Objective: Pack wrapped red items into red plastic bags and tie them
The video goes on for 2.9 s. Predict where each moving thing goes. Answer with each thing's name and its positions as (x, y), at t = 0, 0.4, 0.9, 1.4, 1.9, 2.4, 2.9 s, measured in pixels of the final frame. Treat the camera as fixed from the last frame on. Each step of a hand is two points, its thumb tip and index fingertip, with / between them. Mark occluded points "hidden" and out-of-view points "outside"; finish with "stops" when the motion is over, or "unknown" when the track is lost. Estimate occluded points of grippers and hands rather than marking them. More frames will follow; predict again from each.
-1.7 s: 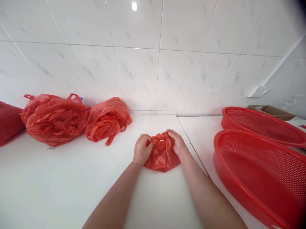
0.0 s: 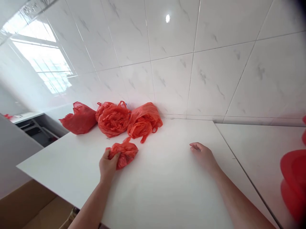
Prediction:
red plastic bag: (124, 155) (101, 152) stops
red plastic bag: hidden (140, 127) (139, 120) (191, 145) (176, 140) (191, 137) (183, 132)
left hand: (119, 152)/(116, 152) (134, 142)/(134, 133) (129, 119)/(130, 122) (174, 143)/(171, 144) (158, 137)/(159, 140) (167, 139)/(170, 143) (167, 139)/(164, 134)
right hand: (192, 148)/(190, 146) (192, 149)/(189, 147) (191, 147)/(190, 147) (196, 142)/(197, 141) (206, 141)/(206, 146) (194, 147)/(194, 145) (211, 143)/(211, 142)

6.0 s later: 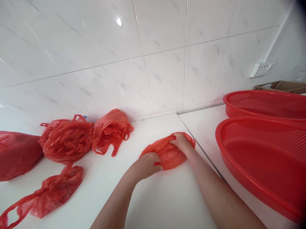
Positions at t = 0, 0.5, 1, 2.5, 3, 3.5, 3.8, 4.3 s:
red plastic bag: (167, 153) (162, 148) (164, 147) (162, 151) (162, 150) (164, 150) (163, 151) (146, 151)
red plastic colander basket: (267, 106) (267, 106) (267, 106) (267, 106) (267, 106) (237, 99) (191, 87) (176, 137)
red plastic colander basket: (265, 162) (265, 162) (265, 162) hidden hidden (230, 119) stops
bunch of wrapped red snacks: hidden hidden hidden hidden hidden hidden (199, 94) (180, 146)
left hand: (160, 162)/(160, 163) (143, 146)/(139, 144) (139, 146)/(138, 146) (139, 145)/(141, 147) (141, 145)/(142, 146) (142, 147)/(141, 146) (141, 148)/(140, 146) (131, 149)/(130, 147)
right hand: (171, 141)/(171, 141) (163, 138)/(165, 138) (160, 145)/(161, 140) unknown

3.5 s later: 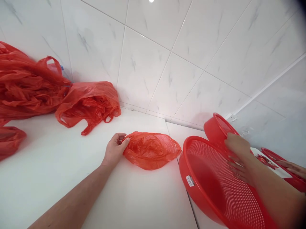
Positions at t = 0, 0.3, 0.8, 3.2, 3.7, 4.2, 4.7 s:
red plastic bag: (151, 150) (150, 150) (131, 144) (143, 143) (137, 146) (142, 143) (142, 143)
red plastic colander basket: (221, 132) (204, 106) (181, 143) (242, 203) stops
bunch of wrapped red snacks: hidden (203, 115) (174, 152) (215, 160) (145, 139) (146, 144) (146, 144)
left hand: (130, 138)/(127, 137) (128, 139)/(126, 136) (116, 136)/(113, 133) (120, 137)/(119, 134) (121, 137)/(119, 135) (122, 137)/(119, 133) (124, 137)/(119, 133)
right hand: (225, 132)/(225, 138) (212, 129)/(210, 129) (213, 184)/(199, 181) (212, 153)/(208, 149) (150, 144)/(142, 139) (196, 184)/(185, 172) (186, 181)/(177, 171)

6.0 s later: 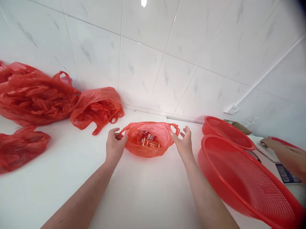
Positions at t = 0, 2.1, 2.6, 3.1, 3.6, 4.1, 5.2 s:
red plastic bag: (148, 139) (150, 146) (149, 147) (153, 150) (156, 150) (155, 150) (156, 135)
right hand: (172, 134)/(180, 127) (160, 131)/(159, 129) (157, 129)/(154, 135) (158, 129)/(157, 136) (161, 129)/(159, 137) (158, 132)/(156, 132) (171, 131)/(172, 129)

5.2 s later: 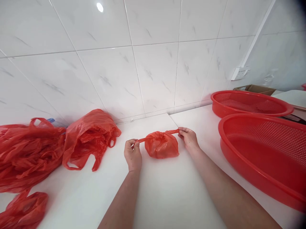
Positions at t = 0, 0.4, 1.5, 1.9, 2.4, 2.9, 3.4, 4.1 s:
red plastic bag: (162, 145) (160, 142) (157, 152) (152, 147) (150, 147) (151, 148) (149, 155) (153, 161)
left hand: (138, 142)/(138, 144) (141, 141)/(134, 136) (158, 148)/(155, 153) (148, 143)/(144, 145) (130, 153)/(128, 147) (153, 155)/(139, 140) (146, 150)/(144, 149) (144, 152)/(145, 145)
right hand: (178, 131)/(178, 129) (171, 132)/(173, 125) (158, 150)/(158, 151) (153, 151)/(155, 135) (159, 143)/(158, 134) (163, 141)/(159, 134) (166, 138)/(167, 140) (163, 140)/(156, 145)

